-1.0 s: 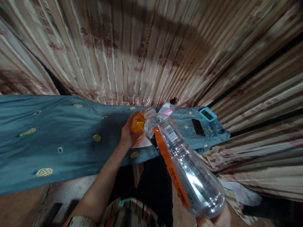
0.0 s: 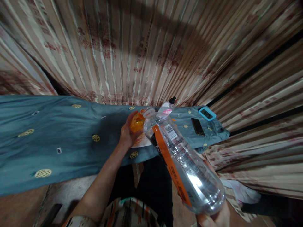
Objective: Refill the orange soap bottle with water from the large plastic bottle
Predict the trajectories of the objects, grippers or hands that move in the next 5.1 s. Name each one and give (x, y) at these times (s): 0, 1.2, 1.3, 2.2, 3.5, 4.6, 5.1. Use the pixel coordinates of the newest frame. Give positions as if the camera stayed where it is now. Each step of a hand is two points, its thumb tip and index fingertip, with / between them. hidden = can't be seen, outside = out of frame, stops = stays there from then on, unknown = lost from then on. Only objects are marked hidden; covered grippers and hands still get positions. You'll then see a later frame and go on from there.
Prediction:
right hand: (202, 205)/(205, 164) (198, 206)/(205, 166) (200, 206)/(206, 166) (197, 211)/(200, 166) (196, 208)/(199, 172) (195, 207)/(199, 173) (196, 209)/(199, 172)

